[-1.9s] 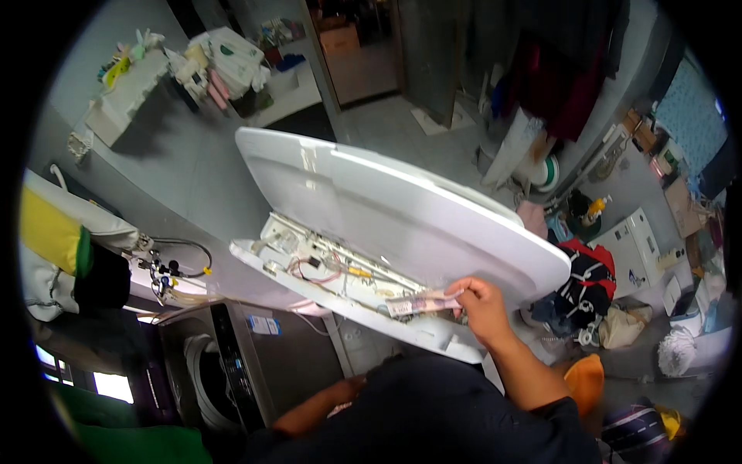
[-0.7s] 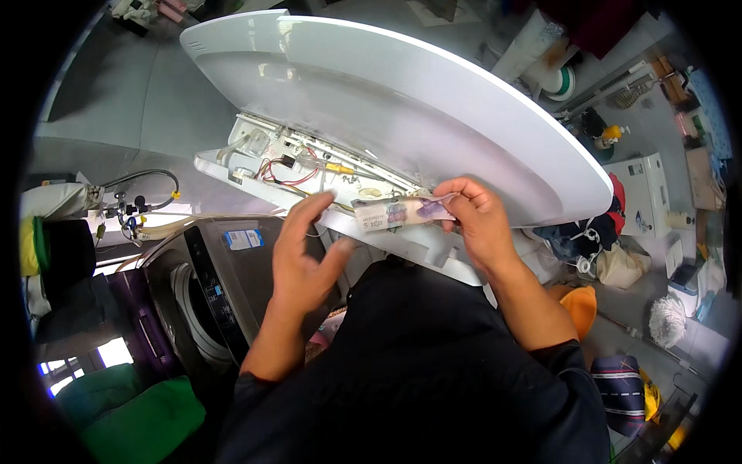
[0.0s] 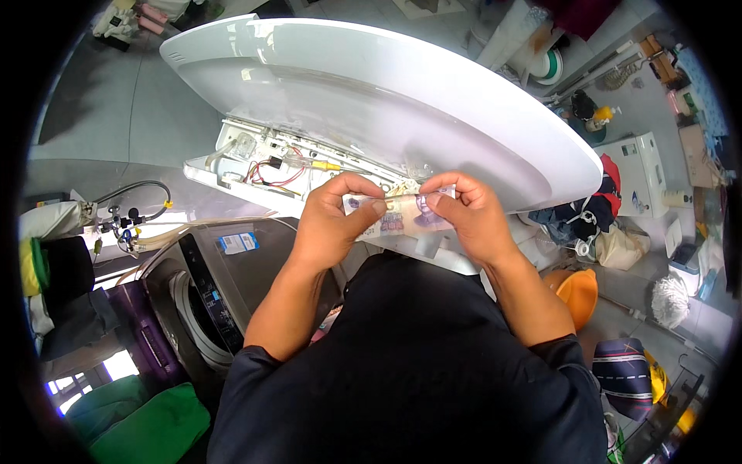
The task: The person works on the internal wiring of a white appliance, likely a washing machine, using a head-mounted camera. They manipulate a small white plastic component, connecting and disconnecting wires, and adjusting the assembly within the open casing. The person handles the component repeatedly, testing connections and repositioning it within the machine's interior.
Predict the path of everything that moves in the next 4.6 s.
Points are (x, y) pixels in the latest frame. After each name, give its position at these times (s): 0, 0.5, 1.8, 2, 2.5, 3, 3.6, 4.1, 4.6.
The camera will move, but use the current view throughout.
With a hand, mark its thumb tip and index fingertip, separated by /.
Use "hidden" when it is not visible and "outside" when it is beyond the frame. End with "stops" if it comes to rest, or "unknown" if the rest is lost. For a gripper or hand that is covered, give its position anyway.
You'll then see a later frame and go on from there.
purple and white banknote: (398, 215) (402, 221) (403, 244) (403, 241) (399, 230) (404, 209) (401, 213) (394, 212) (394, 242)
left hand: (381, 205)/(376, 197) (341, 214)/(362, 187) (407, 231)/(395, 238) (409, 225)/(395, 235) (359, 220)/(356, 228) (386, 209)/(384, 202) (372, 205)/(373, 195) (351, 205)/(353, 199) (363, 248)/(386, 253)
right hand: (431, 199)/(422, 191) (438, 205)/(428, 202) (412, 227)/(412, 219) (414, 225)/(418, 222) (428, 220)/(430, 226) (427, 202)/(424, 204) (431, 211)/(422, 202) (435, 213)/(424, 202) (410, 241)/(400, 232)

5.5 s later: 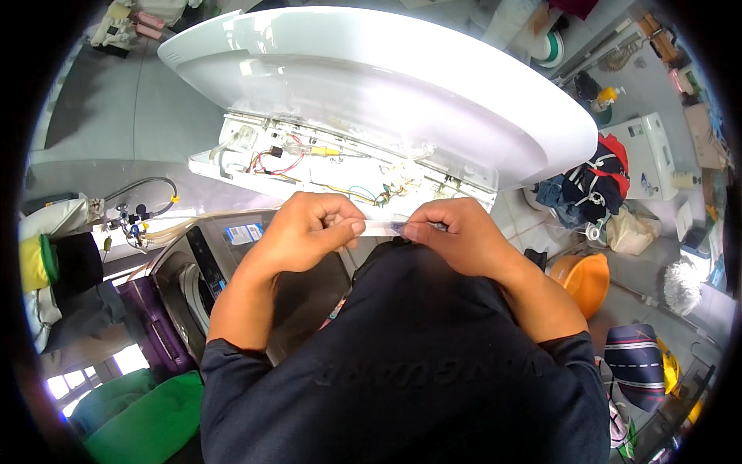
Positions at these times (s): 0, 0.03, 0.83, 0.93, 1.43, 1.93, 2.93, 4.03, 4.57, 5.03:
purple and white banknote: (384, 229) (383, 225) (396, 212) (396, 213) (422, 171) (403, 201) (388, 190) (394, 191) (396, 185) (398, 174)
left hand: (357, 223)/(358, 226) (351, 220)/(352, 222) (380, 211)/(373, 209) (377, 212)/(368, 209) (394, 190)/(378, 171) (388, 185)/(397, 178) (383, 171)/(396, 179) (391, 202)/(397, 190) (393, 191)/(400, 190) (397, 182)/(398, 183)
right hand: (409, 231)/(409, 229) (411, 228)/(411, 227) (413, 216)/(419, 220) (417, 219)/(423, 225) (451, 187)/(443, 191) (429, 205)/(426, 211) (407, 187)/(408, 198) (410, 190)/(416, 203) (408, 182)/(407, 190) (414, 183)/(417, 183)

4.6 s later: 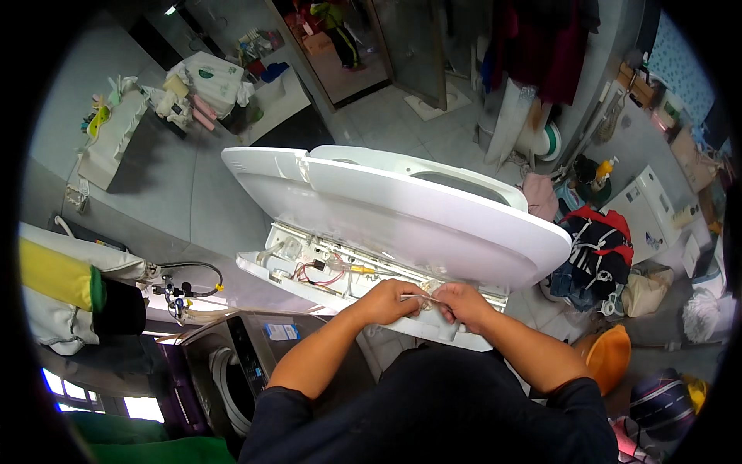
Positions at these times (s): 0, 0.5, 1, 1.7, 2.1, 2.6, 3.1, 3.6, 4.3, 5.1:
purple and white banknote: (422, 297) (424, 287) (426, 285) (424, 289) (421, 288) (426, 292) (426, 292) (427, 298) (435, 296) (431, 281)
white plastic switch component with wires: (427, 305) (427, 298) (427, 299) (425, 298) (425, 299) (426, 302) (427, 302) (430, 297) (435, 289) (430, 297)
right hand: (433, 294)/(432, 301) (438, 294)/(440, 294) (439, 290)/(445, 291) (433, 293)/(438, 293) (431, 295)/(435, 297) (430, 295)/(434, 295) (433, 295)/(435, 297) (433, 300)/(436, 301) (452, 300)/(454, 298) (451, 292)/(454, 291)

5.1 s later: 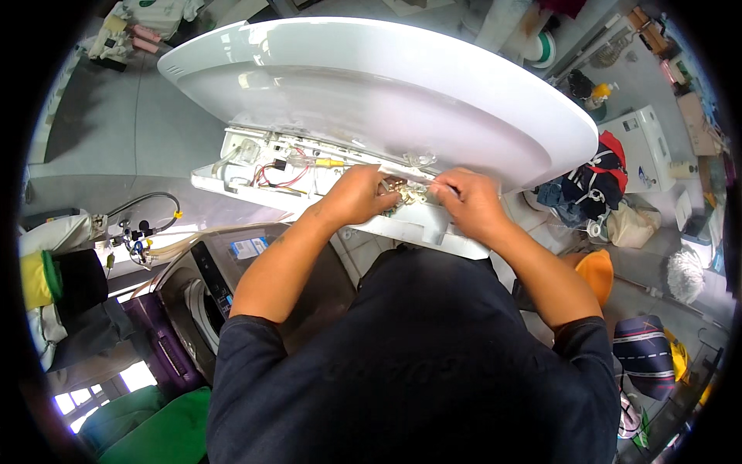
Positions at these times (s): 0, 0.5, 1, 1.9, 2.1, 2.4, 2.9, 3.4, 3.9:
purple and white banknote: (412, 175) (406, 167) (406, 171) (404, 174) (403, 177) (404, 184) (407, 187) (414, 190) (413, 193)
right hand: (436, 188)/(439, 187) (420, 184)/(430, 195) (423, 186)/(427, 188) (424, 186)/(426, 188) (421, 190)/(425, 192) (422, 194)/(427, 197) (417, 193)/(422, 194) (415, 196)/(419, 197) (427, 197)/(430, 196)

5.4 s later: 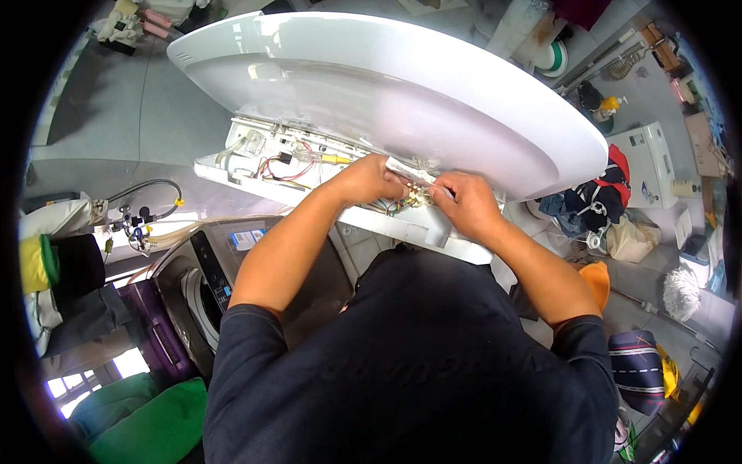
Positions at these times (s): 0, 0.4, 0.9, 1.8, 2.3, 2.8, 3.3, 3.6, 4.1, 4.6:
purple and white banknote: (415, 174) (412, 179) (410, 182) (421, 192) (422, 193) (430, 195) (464, 178) (440, 172) (427, 171) (427, 174)
left hand: (404, 195)/(408, 186) (404, 196)/(406, 185) (405, 196)/(408, 190) (416, 196)/(412, 190) (416, 197)/(414, 190) (410, 193)/(410, 187) (387, 186)/(404, 170) (402, 188)/(418, 175) (406, 176)/(405, 164) (424, 162)/(420, 162)
right hand: (434, 191)/(438, 191) (434, 189)/(437, 192) (429, 193)/(433, 194) (422, 196)/(425, 199) (429, 197)/(433, 198) (451, 202)/(454, 201) (474, 197)/(475, 205) (453, 193)/(449, 200) (446, 189)/(436, 197) (439, 193)/(432, 195)

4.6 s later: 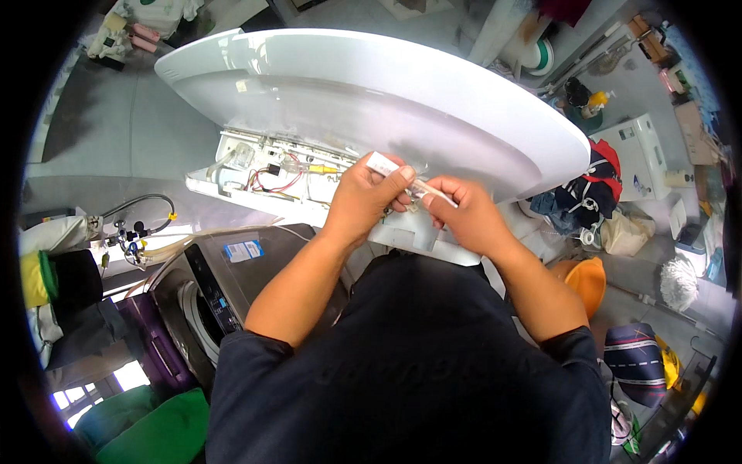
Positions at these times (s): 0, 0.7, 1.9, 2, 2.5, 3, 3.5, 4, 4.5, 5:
purple and white banknote: (412, 181) (412, 184) (416, 217) (418, 217) (490, 242) (496, 287) hidden hidden hidden hidden
left hand: (407, 169)/(404, 170) (404, 185)/(403, 157) (404, 207)/(410, 191) (405, 207)/(412, 193) (450, 250)/(489, 233) (457, 329)/(469, 312) (450, 328)/(462, 310) (413, 281)/(428, 265) (377, 185)/(374, 168) (393, 203)/(387, 182)
right hand: (424, 199)/(417, 202) (421, 207)/(419, 200) (428, 221)/(422, 210) (429, 219)/(423, 209) (513, 222)/(498, 209) (498, 287)/(498, 281) (436, 299)/(435, 294) (419, 288)/(423, 287) (424, 297)/(422, 296) (435, 278)/(435, 277)

